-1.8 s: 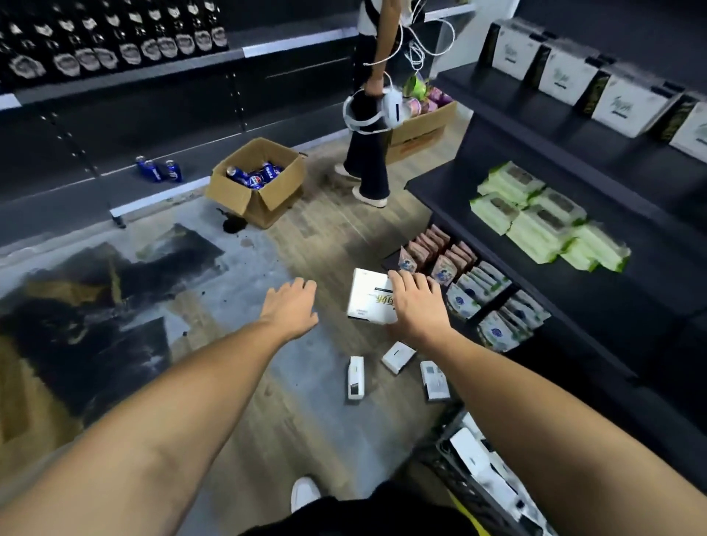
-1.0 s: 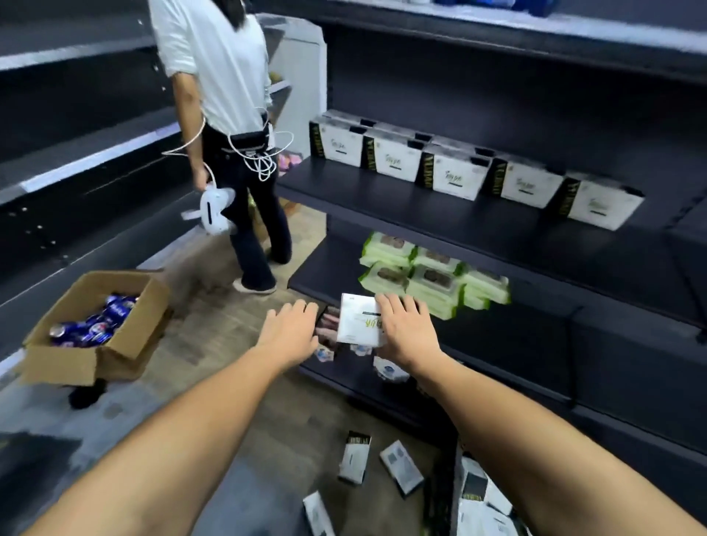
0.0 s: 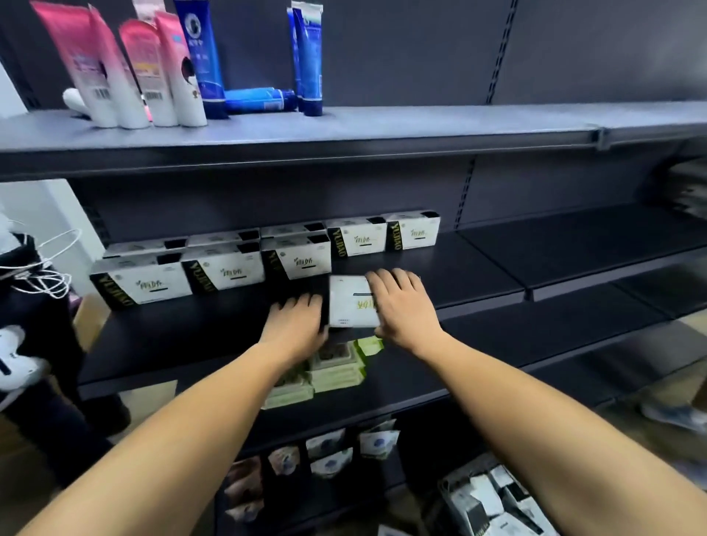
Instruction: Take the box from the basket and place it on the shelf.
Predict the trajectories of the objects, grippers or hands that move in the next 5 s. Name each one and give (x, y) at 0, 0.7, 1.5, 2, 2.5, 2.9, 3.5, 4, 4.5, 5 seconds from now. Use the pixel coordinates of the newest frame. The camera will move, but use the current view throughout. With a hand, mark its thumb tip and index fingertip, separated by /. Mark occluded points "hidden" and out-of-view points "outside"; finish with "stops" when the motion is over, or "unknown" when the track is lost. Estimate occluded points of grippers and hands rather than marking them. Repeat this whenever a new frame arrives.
white box with black and gold trim: (359, 301) (363, 282) (377, 251) (377, 257) (380, 270) (376, 263) (359, 251) (359, 248) (368, 251) (368, 251)
left hand: (327, 324)/(316, 303) (375, 288)/(354, 258) (372, 275)/(354, 244) (371, 267)/(360, 236) (342, 278)/(333, 252) (337, 271)/(325, 243) (329, 267)/(321, 236) (328, 269)/(321, 237) (348, 284)/(345, 257) (445, 399)/(453, 364)
right hand: (386, 338)/(376, 281) (380, 290)/(376, 251) (393, 259)/(405, 208) (386, 264)/(383, 229) (381, 277)/(365, 244) (378, 266)/(355, 240) (362, 257)/(340, 230) (358, 260)/(340, 225) (368, 276)/(376, 247) (478, 407)/(505, 374)

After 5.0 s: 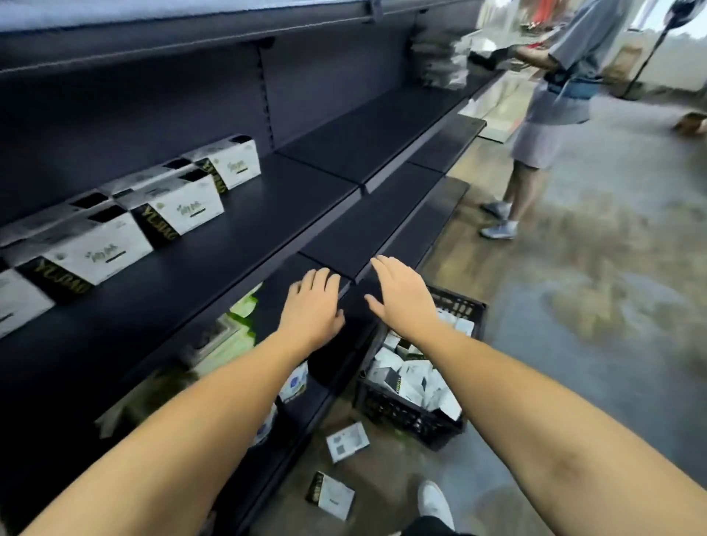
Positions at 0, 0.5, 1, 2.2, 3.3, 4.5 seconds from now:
white box with black and gold trim: hidden hidden (410, 316) (410, 316) (404, 319) (452, 271)
left hand: (341, 309)/(333, 276) (497, 340)/(481, 311) (549, 354)/(528, 332) (423, 287)/(402, 283) (409, 336)/(393, 333) (447, 297)/(428, 283)
right hand: (367, 299)/(375, 262) (519, 346)/(527, 312) (589, 354)/(589, 318) (449, 266)/(430, 244) (415, 315)/(395, 303) (472, 275)/(452, 257)

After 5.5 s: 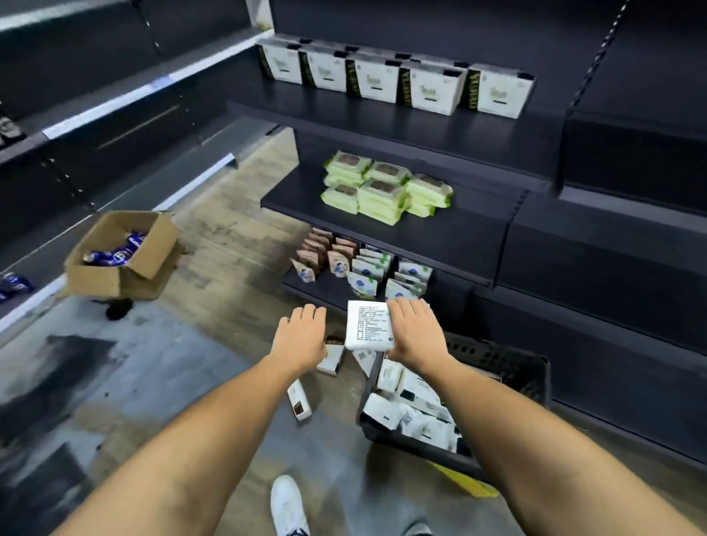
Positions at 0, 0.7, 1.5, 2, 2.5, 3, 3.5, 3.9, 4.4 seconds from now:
white box with black and gold trim: (374, 326) (276, 279) (340, 141) (373, 101) (375, 95) (403, 83) (408, 85) (425, 103) (465, 120)
left hand: (322, 340)/(322, 311) (231, 293)/(234, 267) (287, 158)/(295, 133) (331, 115)/(345, 84) (348, 107)/(373, 69) (393, 90)/(404, 59) (390, 94)/(402, 60) (399, 105)/(413, 69) (421, 109)/(433, 88)
right hand: (388, 355)/(394, 314) (282, 301)/(290, 264) (350, 167)/(357, 123) (378, 129)/(391, 92) (359, 103)/(383, 84) (408, 94)/(417, 55) (408, 90)/(411, 50) (427, 105)/(434, 72) (463, 124)/(466, 90)

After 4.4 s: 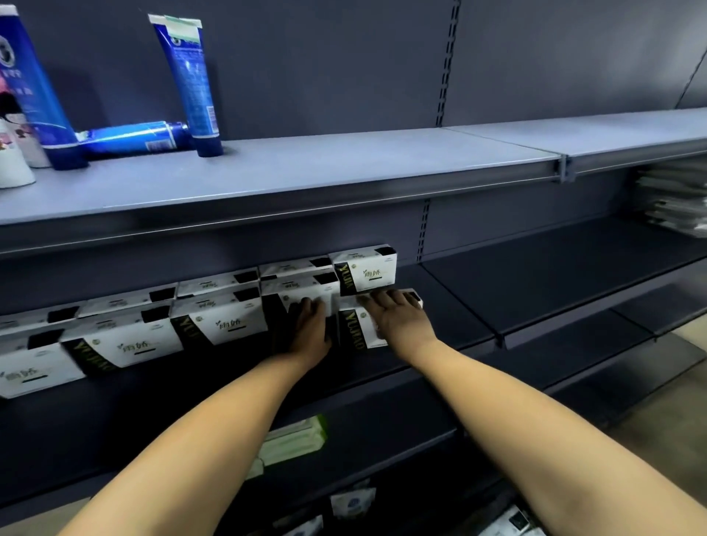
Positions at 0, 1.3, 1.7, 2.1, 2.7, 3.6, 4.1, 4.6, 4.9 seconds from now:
white box with black and gold trim: (376, 320) (365, 285) stops
left hand: (325, 336)/(320, 305) (304, 316)/(307, 291) (301, 324)/(301, 293) (313, 330)/(307, 302) (372, 445)/(376, 399) outside outside outside outside
right hand: (384, 330)/(363, 295) (370, 279)/(349, 258) (371, 289)/(351, 259) (360, 310)/(364, 271) (398, 444)/(411, 395) outside outside outside outside

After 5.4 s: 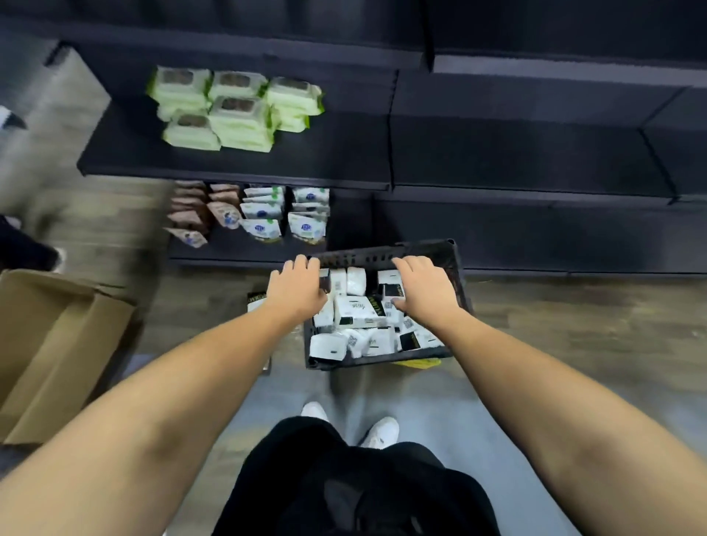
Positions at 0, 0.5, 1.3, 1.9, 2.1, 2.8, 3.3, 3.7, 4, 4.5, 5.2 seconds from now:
white box with black and gold trim: (358, 311) (358, 311) (358, 311) (358, 311) (359, 305) (316, 267) (218, 278) (145, 232) (159, 183) (221, 113) (184, 27)
left hand: (322, 288)/(314, 266) (330, 284)/(322, 266) (348, 310)/(343, 293) (347, 309)/(345, 295) (342, 308)/(340, 293) (286, 285)/(277, 267) (182, 327)/(163, 308) (93, 272)/(77, 246) (101, 211)/(87, 182) (153, 123)/(153, 100) (117, 17)/outside
right hand: (392, 298)/(396, 257) (376, 300)/(378, 259) (364, 316)/(364, 288) (357, 324)/(359, 291) (360, 323)/(367, 290) (332, 290)/(324, 240) (248, 292)/(221, 249) (171, 261)/(153, 202) (175, 226)/(171, 154) (235, 153)/(237, 88) (188, 77)/outside

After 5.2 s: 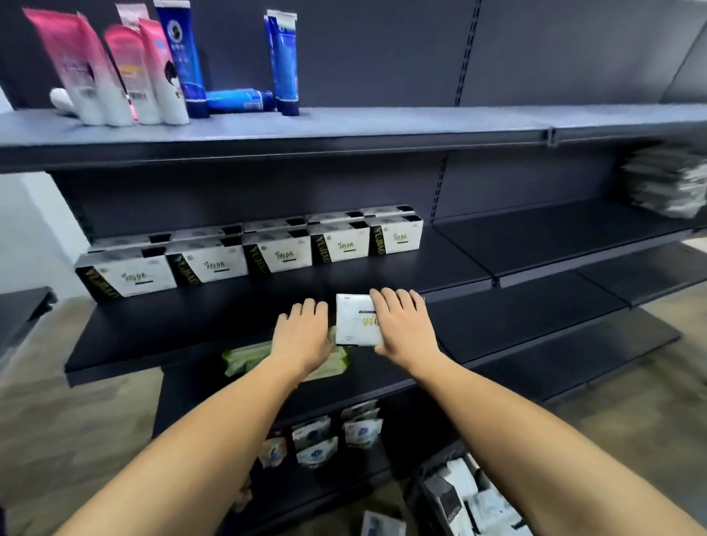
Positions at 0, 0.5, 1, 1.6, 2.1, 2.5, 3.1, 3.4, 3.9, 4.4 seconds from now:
white box with black and gold trim: (365, 319) (383, 274) (398, 262) (396, 263) (404, 225) (417, 244) (410, 255) (407, 252) (403, 244) (406, 241)
left hand: (329, 331)/(322, 306) (349, 295)/(342, 262) (385, 276)/(373, 239) (389, 271)/(375, 240) (398, 254)/(377, 247) (401, 256)/(391, 234) (375, 268)/(365, 249) (369, 269)/(359, 250) (368, 265)/(357, 250) (376, 266)/(364, 248)
right hand: (382, 356)/(381, 297) (401, 305)/(397, 258) (415, 283)/(408, 245) (391, 269)/(390, 239) (409, 223)/(414, 227) (416, 270)/(403, 237) (418, 282)/(400, 246) (409, 266)/(392, 234) (403, 255)/(387, 227) (400, 252)/(390, 221)

